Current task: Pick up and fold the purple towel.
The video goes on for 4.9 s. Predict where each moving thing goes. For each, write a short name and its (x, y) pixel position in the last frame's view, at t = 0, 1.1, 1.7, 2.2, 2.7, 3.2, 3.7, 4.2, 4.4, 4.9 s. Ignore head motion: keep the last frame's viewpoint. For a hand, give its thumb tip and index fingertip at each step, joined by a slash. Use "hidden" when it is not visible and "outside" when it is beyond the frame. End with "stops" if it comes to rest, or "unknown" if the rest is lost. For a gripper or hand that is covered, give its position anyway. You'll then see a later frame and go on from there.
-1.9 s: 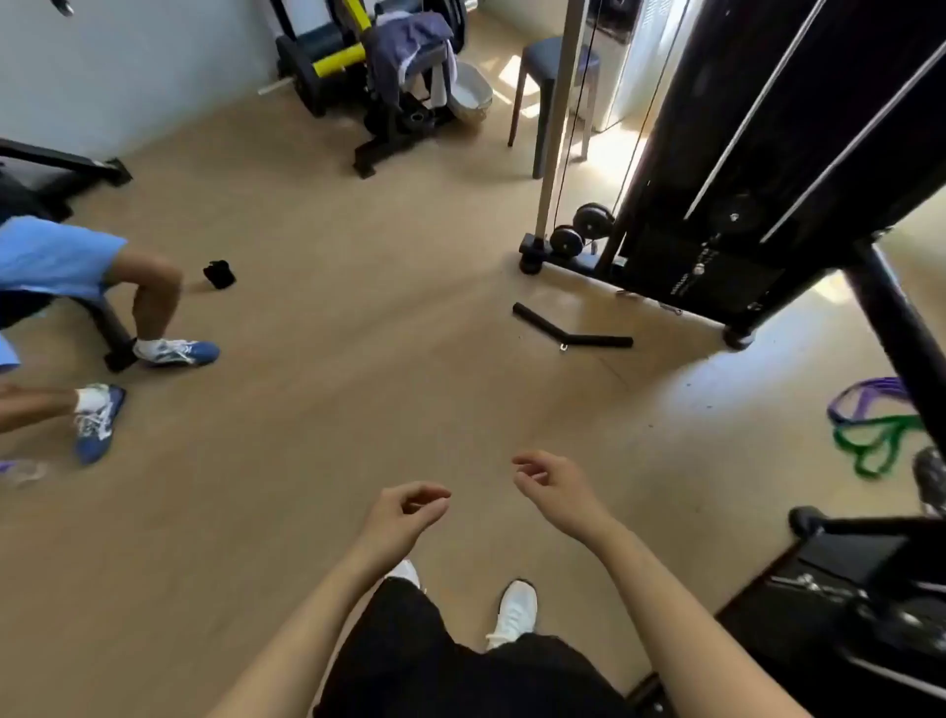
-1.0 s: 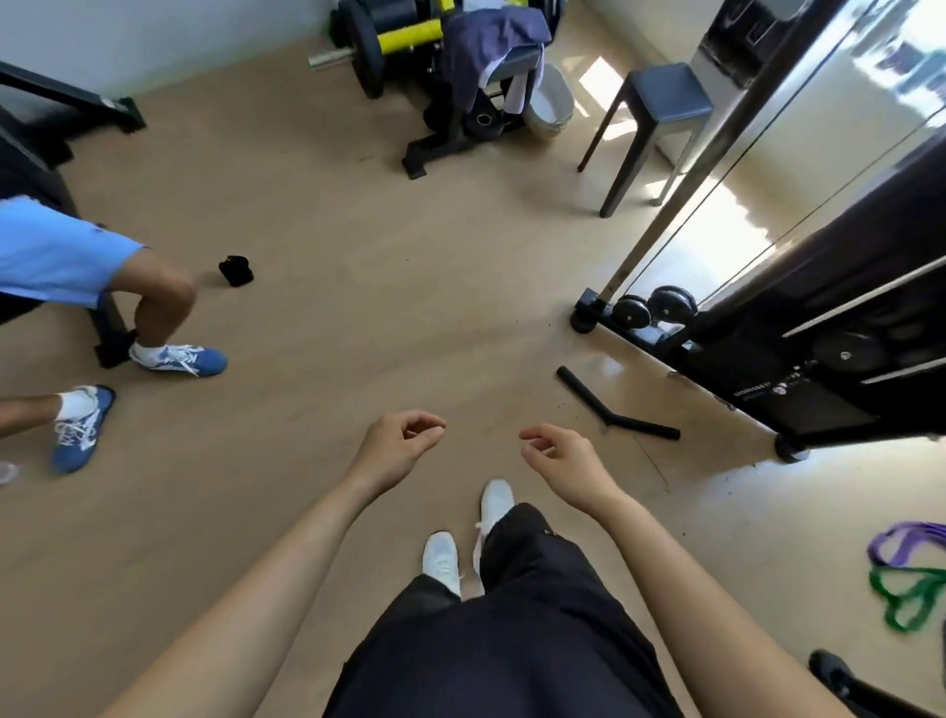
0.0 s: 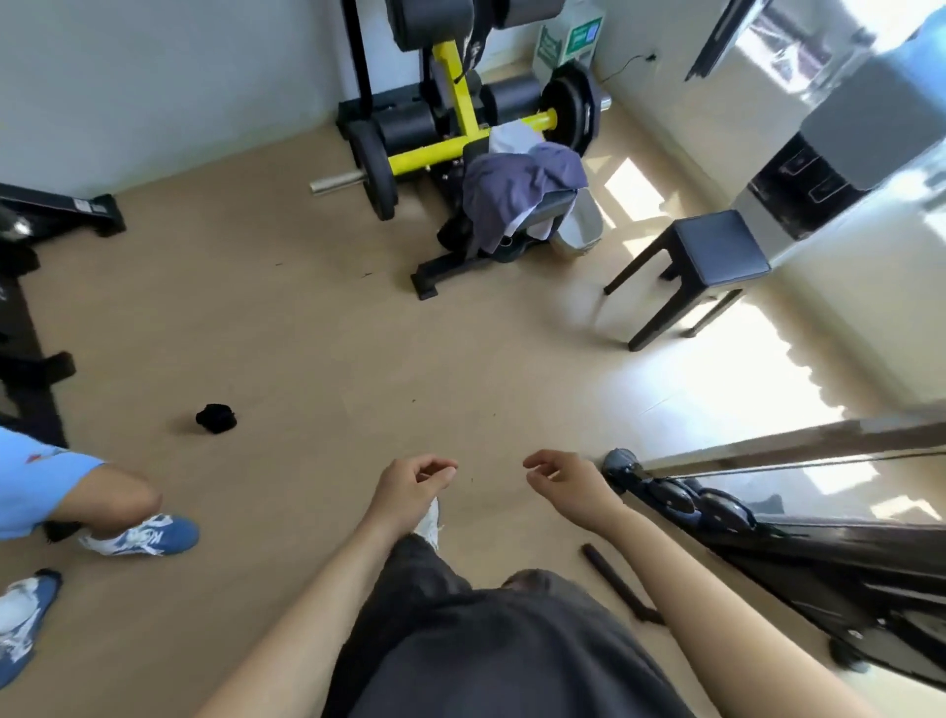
purple towel: (517, 182) (517, 182) (517, 182) (517, 182) (538, 181) (543, 141) (572, 165) (576, 150) (612, 119) (662, 149)
left hand: (450, 475)/(457, 472) (586, 144)/(590, 144) (608, 79)/(613, 77) (574, 101)/(568, 108) (546, 150)/(543, 156) (591, 99)/(588, 100) (587, 141)/(581, 143) (591, 120)/(581, 130) (635, 79)/(633, 82) (675, 109)/(664, 116)
right hand: (531, 472)/(526, 467) (646, 150)/(639, 158) (681, 59)/(674, 68) (616, 65)/(610, 73) (585, 119)/(577, 125) (596, 111)/(591, 112) (604, 117)/(605, 109) (616, 118)/(617, 117) (646, 87)/(645, 84) (676, 104)/(672, 107)

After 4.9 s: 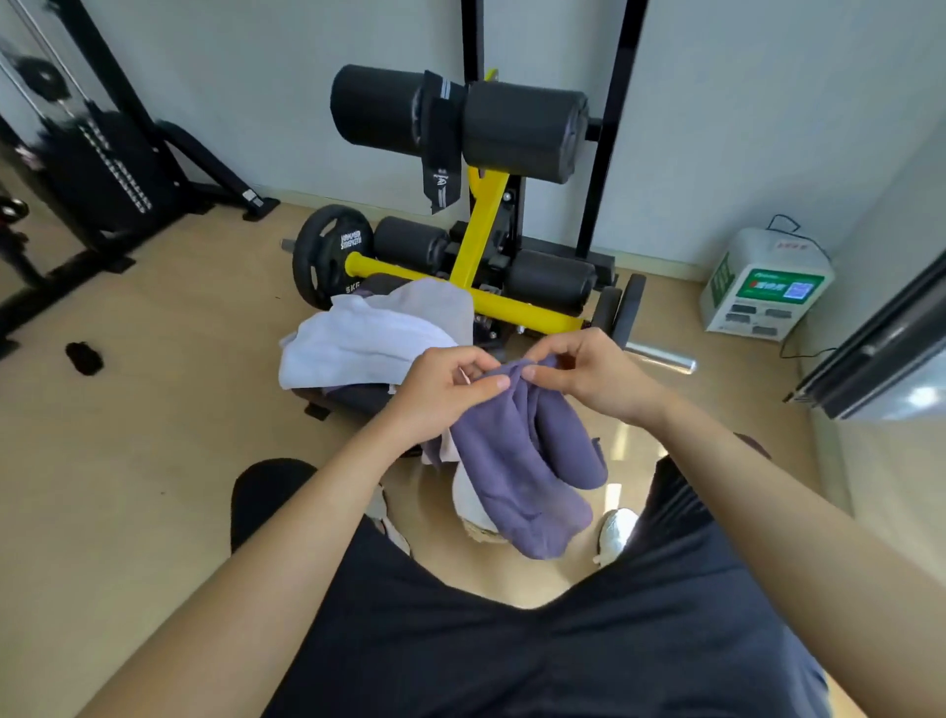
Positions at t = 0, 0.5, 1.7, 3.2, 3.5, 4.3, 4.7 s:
purple towel: (525, 452) (532, 439) (506, 471) (517, 485) (521, 505) (501, 473) (481, 470)
left hand: (506, 378)/(502, 380) (461, 427)/(443, 446) (474, 434)/(472, 439) (512, 456)/(514, 434) (505, 463)/(513, 443) (475, 430)/(478, 422) (434, 408)/(439, 401)
right hand: (523, 369)/(520, 372) (592, 389)/(595, 390) (556, 440)/(553, 443) (507, 453)/(507, 431) (512, 462)/(519, 453) (524, 457)/(531, 446) (544, 465)/(542, 460)

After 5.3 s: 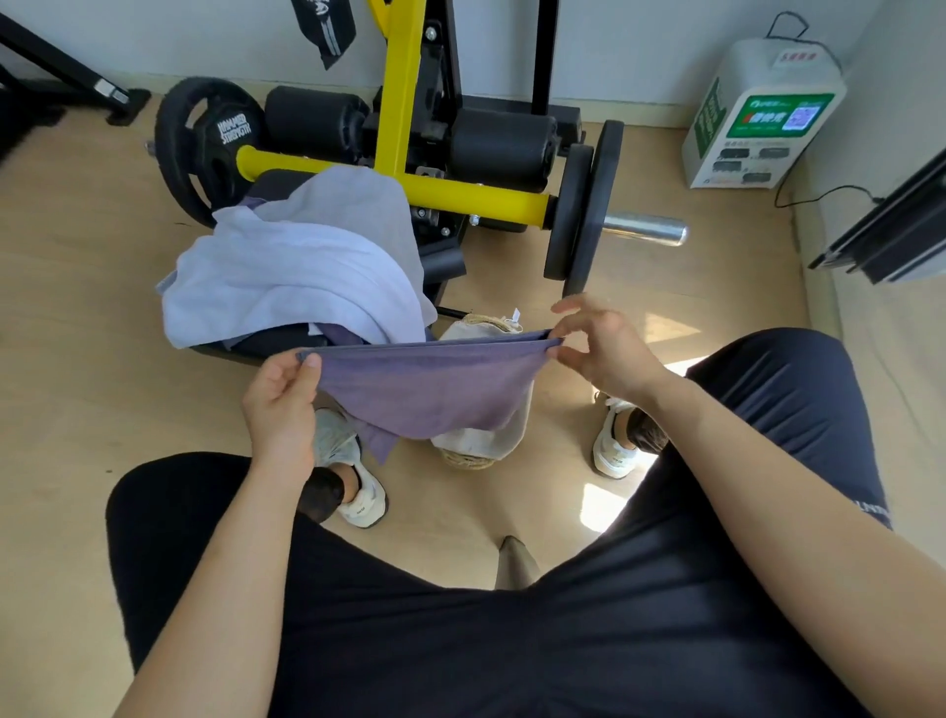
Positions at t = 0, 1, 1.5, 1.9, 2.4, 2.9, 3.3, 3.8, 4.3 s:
purple towel: (429, 388) (470, 392) (457, 373) (472, 408) (470, 409) (463, 401) (462, 398) (491, 419) (437, 382)
left hand: (312, 356)/(314, 350) (347, 369)/(355, 368) (354, 359)/(357, 358) (430, 377)/(431, 375) (467, 396)/(458, 377) (439, 385)/(443, 375) (406, 385)/(408, 370) (473, 384)/(471, 377) (377, 334)/(381, 331)
right hand: (552, 350)/(550, 344) (578, 322)/(575, 316) (554, 316)/(564, 323) (490, 364)/(497, 362) (487, 392)/(462, 380) (500, 391)/(485, 331) (501, 352)/(500, 343) (489, 375)/(486, 363) (498, 404)/(501, 396)

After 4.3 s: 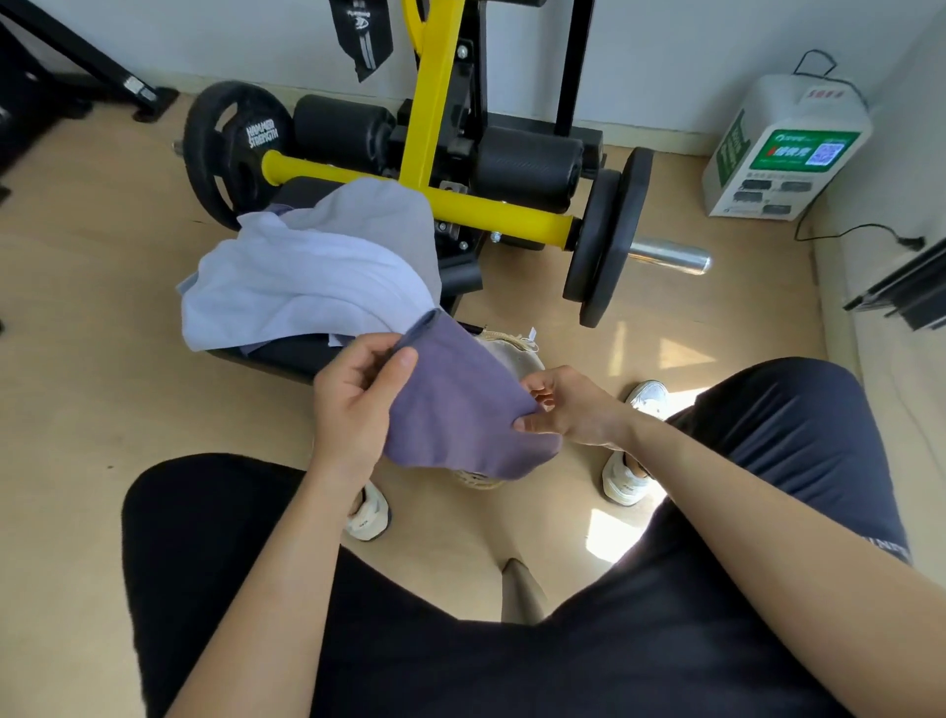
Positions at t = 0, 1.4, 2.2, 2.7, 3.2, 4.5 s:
purple towel: (461, 403) (494, 386) (489, 407) (473, 408) (476, 421) (490, 411)
left hand: (407, 352)/(411, 349) (463, 390)/(466, 378) (498, 405)/(478, 369) (439, 382)/(449, 363) (436, 373)/(432, 365) (478, 409)/(499, 396)
right hand: (519, 427)/(523, 420) (525, 360)/(518, 338) (487, 393)/(487, 348) (527, 397)/(521, 376) (516, 392)/(490, 360) (496, 379)/(502, 362)

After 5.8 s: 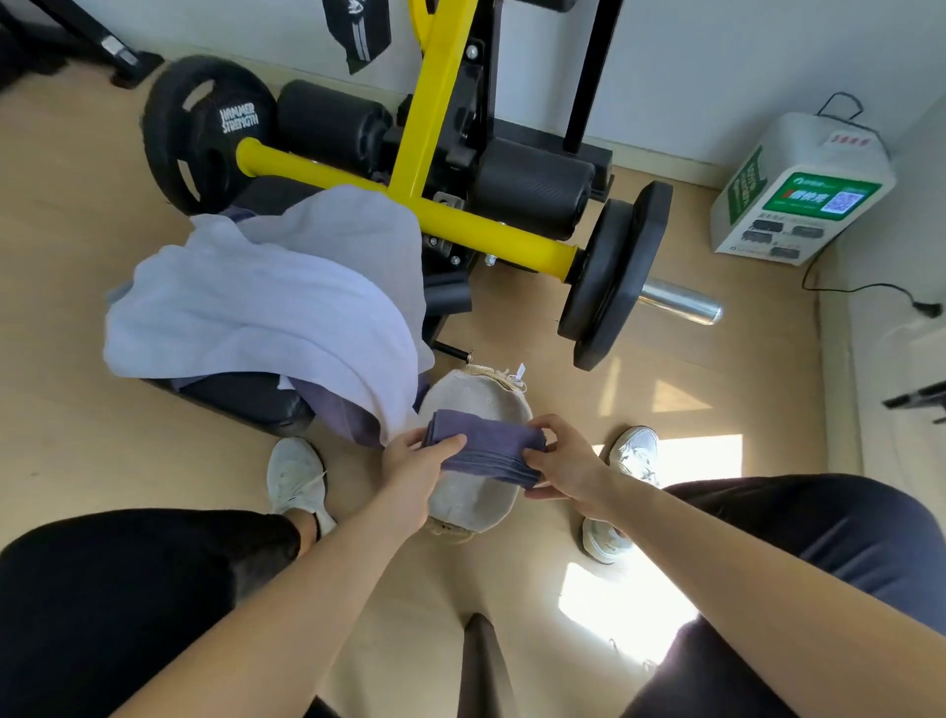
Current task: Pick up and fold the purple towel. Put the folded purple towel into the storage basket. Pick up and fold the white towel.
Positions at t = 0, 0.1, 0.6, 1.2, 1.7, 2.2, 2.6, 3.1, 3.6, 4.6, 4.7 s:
purple towel: (485, 447) (486, 443) (487, 428) (485, 401) (479, 404) stops
left hand: (464, 441)/(445, 429) (466, 438)/(448, 428) (472, 421)/(459, 409) (488, 419)/(460, 397) (508, 453)/(498, 400) (487, 450)/(490, 420) (411, 390)/(417, 372) (279, 345)/(267, 318) (281, 367)/(272, 350) (242, 316)/(250, 310) (265, 353)/(262, 331)
right hand: (525, 457)/(526, 433) (523, 449)/(522, 426) (530, 427)/(521, 389) (532, 422)/(521, 384) (531, 430)/(519, 387) (518, 416)/(514, 381) (451, 346)/(448, 330) (345, 359)/(348, 333) (358, 281)/(341, 283) (328, 340)/(332, 352) (349, 346)/(359, 352)

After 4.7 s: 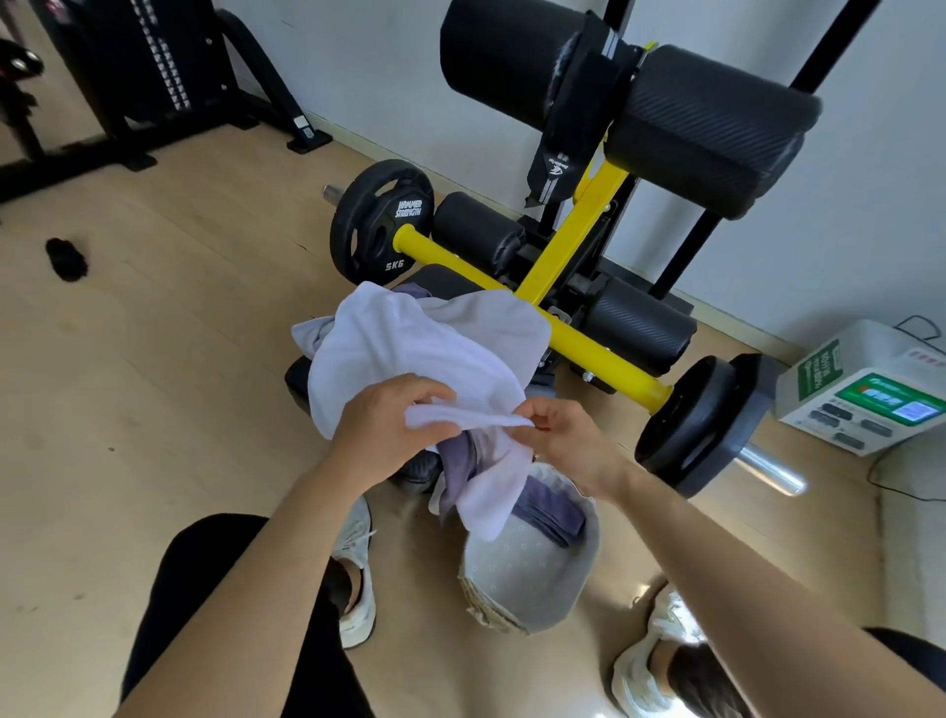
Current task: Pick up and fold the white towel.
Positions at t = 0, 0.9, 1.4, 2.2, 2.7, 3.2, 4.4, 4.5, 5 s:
white towel: (429, 378) (551, 463) (565, 580) (602, 610) (560, 636) (557, 646) (531, 601) (530, 605) (556, 572)
left hand: (454, 421)/(449, 401) (508, 331)/(514, 377) (585, 541)/(587, 535) (545, 619)/(566, 609) (552, 588)/(562, 588) (581, 620)/(581, 605) (493, 543)/(501, 536) (464, 526)/(474, 520) (461, 536)/(473, 531)
right hand: (506, 431)/(511, 438) (750, 536)/(740, 536) (693, 592)/(689, 544) (673, 600)/(666, 599) (677, 614)/(661, 612) (618, 647)/(617, 623) (646, 687)/(645, 655) (666, 669)/(666, 635) (738, 594)/(732, 587)

